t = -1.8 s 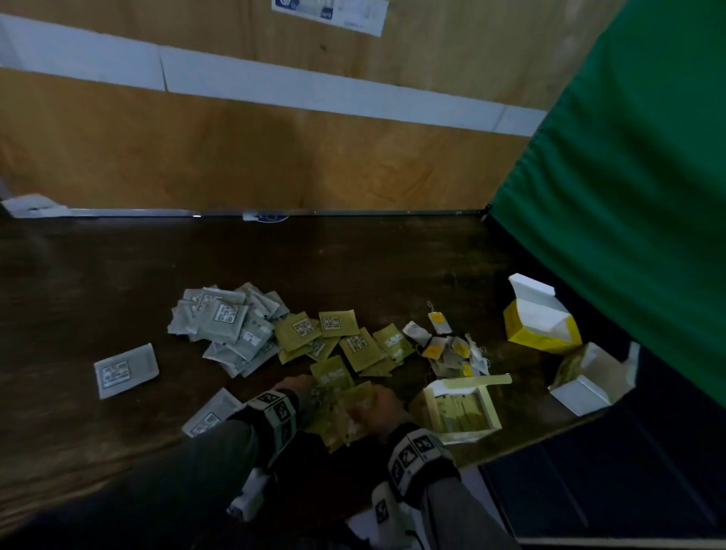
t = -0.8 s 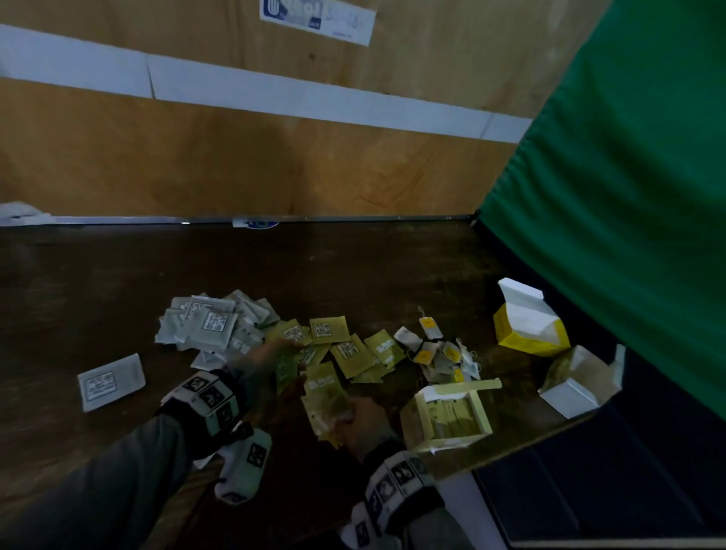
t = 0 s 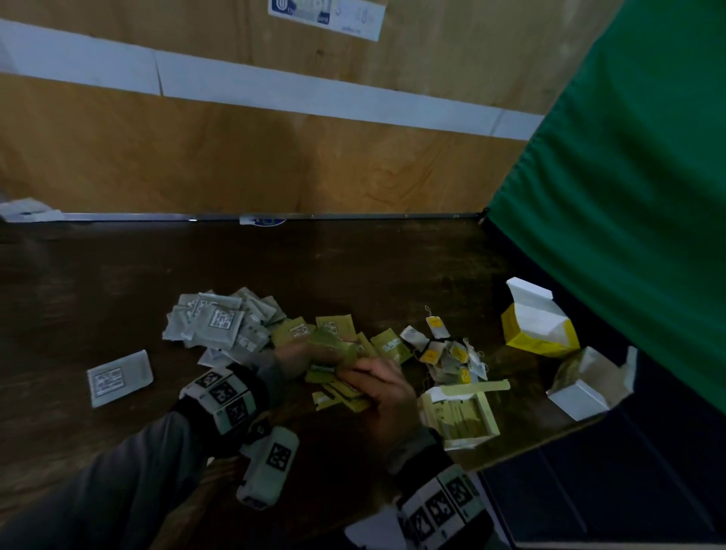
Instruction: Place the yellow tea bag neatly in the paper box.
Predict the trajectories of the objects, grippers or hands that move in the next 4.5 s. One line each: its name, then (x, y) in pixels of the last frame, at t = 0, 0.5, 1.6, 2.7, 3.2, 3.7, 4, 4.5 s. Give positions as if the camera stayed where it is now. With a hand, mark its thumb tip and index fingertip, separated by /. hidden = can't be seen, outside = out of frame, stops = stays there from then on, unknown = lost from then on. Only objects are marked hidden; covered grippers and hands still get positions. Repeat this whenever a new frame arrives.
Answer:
stack of yellow tea bag sachets: (323, 357) (324, 369) (324, 360) (313, 347) (310, 394) (315, 392) (266, 394) (256, 395)
left hand: (348, 352)/(351, 351) (370, 342)/(357, 357) (329, 293)/(334, 334) (325, 320)/(325, 299) unknown
right hand: (340, 390)/(339, 368) (363, 346)/(363, 338) (361, 349)/(350, 337) (376, 363)/(373, 356) (307, 429)/(313, 376) (314, 417)/(315, 368) (296, 340)/(315, 310) (295, 351)/(323, 333)

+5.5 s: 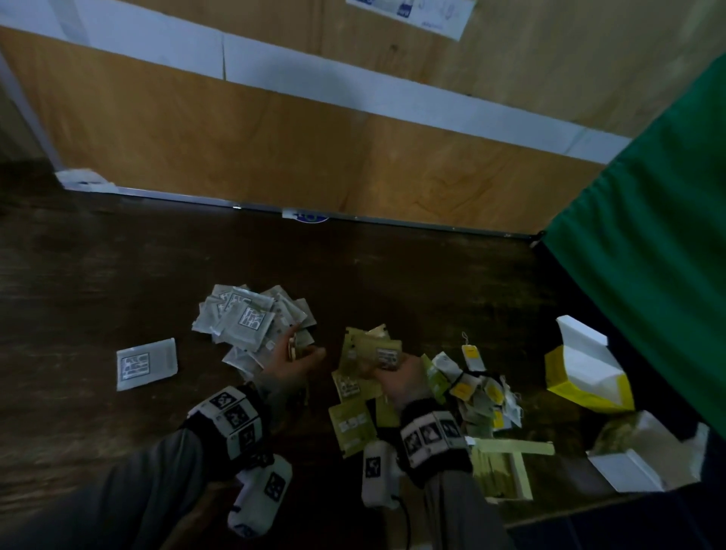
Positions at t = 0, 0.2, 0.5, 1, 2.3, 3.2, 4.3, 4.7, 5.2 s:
stack of yellow tea bag sachets: (294, 352) (327, 355) (348, 371) (343, 358) (355, 373) (352, 394) (315, 386) (311, 384) (305, 377)
left hand: (323, 352)/(302, 326) (366, 365)/(333, 326) (370, 374)/(366, 366) (358, 336)/(366, 337) (380, 359)/(389, 348) (398, 360)/(379, 375) (319, 389)/(334, 353) (309, 381)/(321, 352) (305, 379)/(322, 348)
right hand: (360, 368)/(367, 363) (357, 389)/(362, 378) (361, 391)/(369, 375) (400, 361)/(390, 363) (373, 375)/(413, 341) (392, 371)/(390, 376) (377, 413)/(402, 377) (376, 410)/(408, 377) (373, 359)/(385, 347)

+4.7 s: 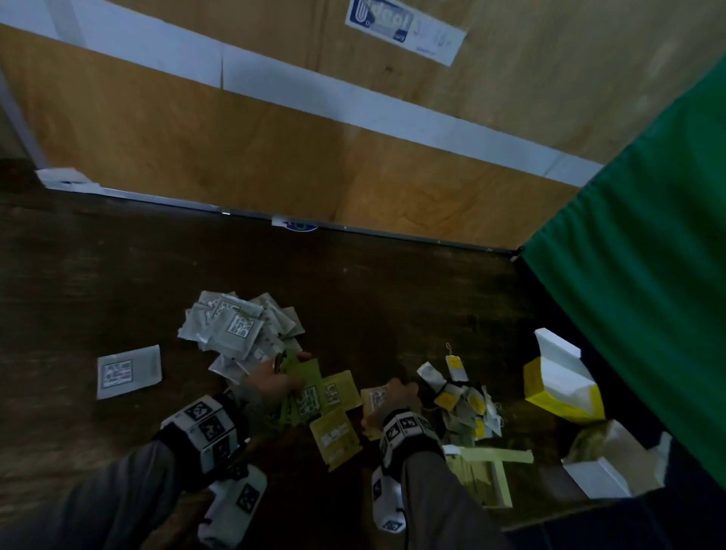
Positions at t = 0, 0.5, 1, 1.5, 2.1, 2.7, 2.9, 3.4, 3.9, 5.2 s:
stack of yellow tea bag sachets: (299, 394) (294, 386) (330, 376) (325, 390) (280, 369) (291, 381) (298, 384) (374, 413) (366, 424) (381, 431)
left hand: (298, 391)/(310, 361) (295, 388)/(312, 357) (349, 364)/(348, 376) (351, 387)/(355, 389) (301, 356)/(302, 333) (306, 371)/(318, 345) (313, 380)/(327, 351) (404, 386)/(403, 384) (386, 414)/(390, 414) (398, 421)/(400, 434)
right hand: (362, 419)/(394, 387) (362, 369)/(373, 357) (334, 360)/(336, 355) (295, 430)/(329, 338) (324, 441)/(335, 355) (334, 444)/(338, 407) (347, 422)/(354, 393) (402, 416)/(412, 411) (433, 422)/(449, 425) (409, 438)/(434, 425)

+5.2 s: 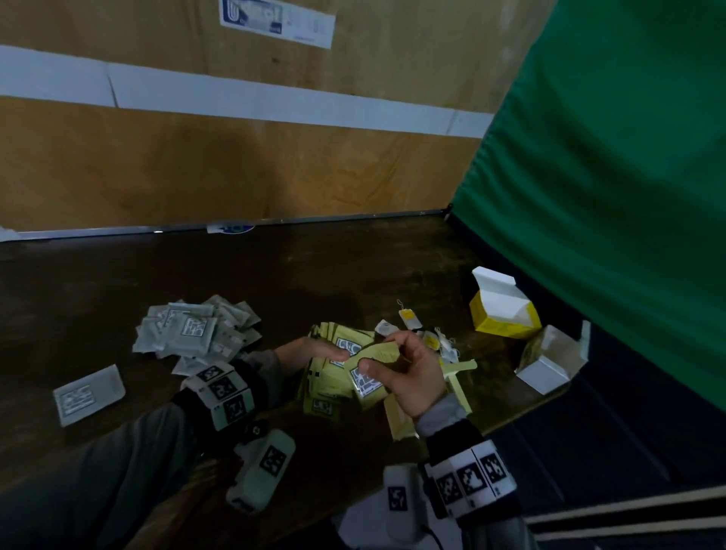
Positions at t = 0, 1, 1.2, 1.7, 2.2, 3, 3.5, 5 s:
stack of yellow tea bag sachets: (335, 369) (399, 387) (416, 399) (427, 384) (429, 369) (517, 390) (509, 380) (461, 374)
pale yellow paper box: (437, 399) (437, 399) (437, 399) (437, 399) (437, 399) (436, 403) (445, 381) (398, 398)
left hand: (347, 356)/(352, 367) (395, 326)/(409, 338) (402, 329)/(428, 356) (416, 381)/(421, 382) (426, 341)/(434, 354) (428, 405)/(446, 401) (443, 406)/(443, 391) (354, 446)/(370, 416)
right hand: (358, 367)/(377, 350) (408, 345)/(411, 336) (390, 343)/(397, 334) (365, 422)/(413, 311) (375, 396)/(405, 334) (477, 400)/(509, 385) (469, 393)/(495, 380) (435, 399)/(454, 368)

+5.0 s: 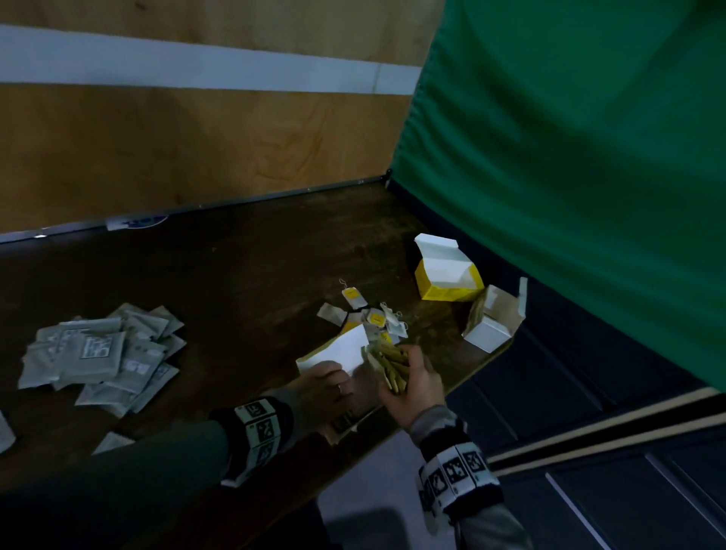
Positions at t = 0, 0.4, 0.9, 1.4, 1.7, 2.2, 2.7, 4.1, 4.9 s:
stack of yellow tea bag sachets: (388, 366) (364, 380) (347, 388) (355, 397) (360, 402) (360, 402) (354, 396) hidden hidden
pale yellow paper box: (344, 386) (346, 388) (345, 385) (354, 391) (355, 391) (355, 392) (356, 396) (354, 391) (337, 387)
left hand: (301, 444)/(316, 409) (321, 407)/(348, 385) (331, 426)/(353, 367) (354, 445)/(378, 381) (345, 430)/(372, 380) (347, 401)/(358, 326) (338, 409)/(353, 349) (326, 405)/(333, 392) (261, 419)/(269, 377)
right hand: (379, 383)/(396, 348) (356, 395)/(375, 356) (335, 381)/(374, 361) (377, 406)/(388, 368) (382, 424)/(387, 373) (396, 343)/(406, 323) (387, 381)/(383, 361) (374, 421)/(389, 397) (335, 406)/(334, 357)

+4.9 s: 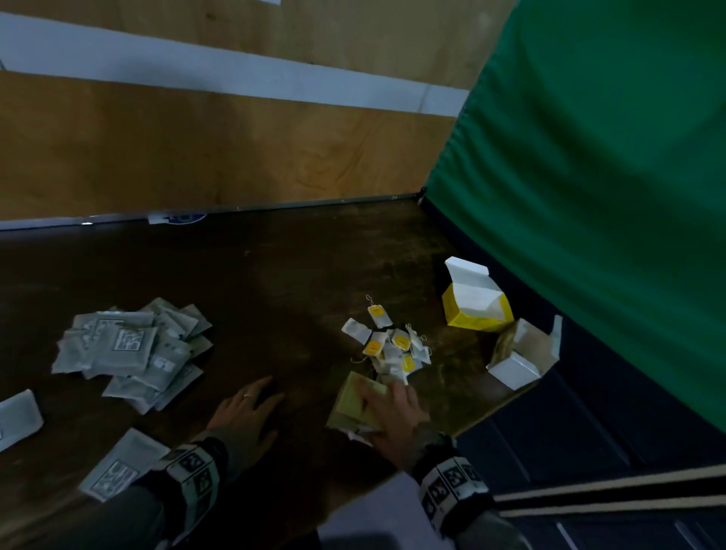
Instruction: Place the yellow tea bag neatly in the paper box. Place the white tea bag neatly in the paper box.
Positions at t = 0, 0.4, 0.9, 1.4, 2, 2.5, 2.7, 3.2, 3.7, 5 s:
pale yellow paper box: (357, 408) (332, 271) (332, 262) stops
white-grey paper box: (523, 354) (523, 354) (523, 354) (521, 359) (301, 334) (296, 342) stops
pile of white tea bag sachets: (134, 350) (134, 350) (134, 350) (134, 350) (134, 350) (149, 352) (181, 357) (216, 386) (213, 390) (218, 383)
white tea bag sachet: (18, 418) (18, 418) (18, 418) (18, 418) (18, 418) (18, 418) (18, 418) outside hidden hidden
white tea bag sachet: (123, 465) (123, 465) (123, 465) (123, 465) (123, 465) (123, 465) (123, 465) (123, 465) (171, 459) hidden
left hand: (279, 433)/(290, 389) (277, 425)/(288, 386) (281, 421)/(290, 383) (276, 429)/(286, 389) (237, 404)/(235, 383) (156, 353)/(108, 307) (202, 384)/(171, 326) (77, 419)/(42, 390) (185, 490)/(193, 419) (213, 445)/(214, 441)
right hand: (355, 430)/(358, 377) (334, 277)/(339, 248) (399, 292)/(408, 273) (498, 355)/(520, 343) (313, 366)/(310, 366) (299, 456)/(291, 427) (307, 464)/(304, 439) (295, 454)/(303, 430) (234, 486)/(267, 402) (267, 456)/(272, 430)

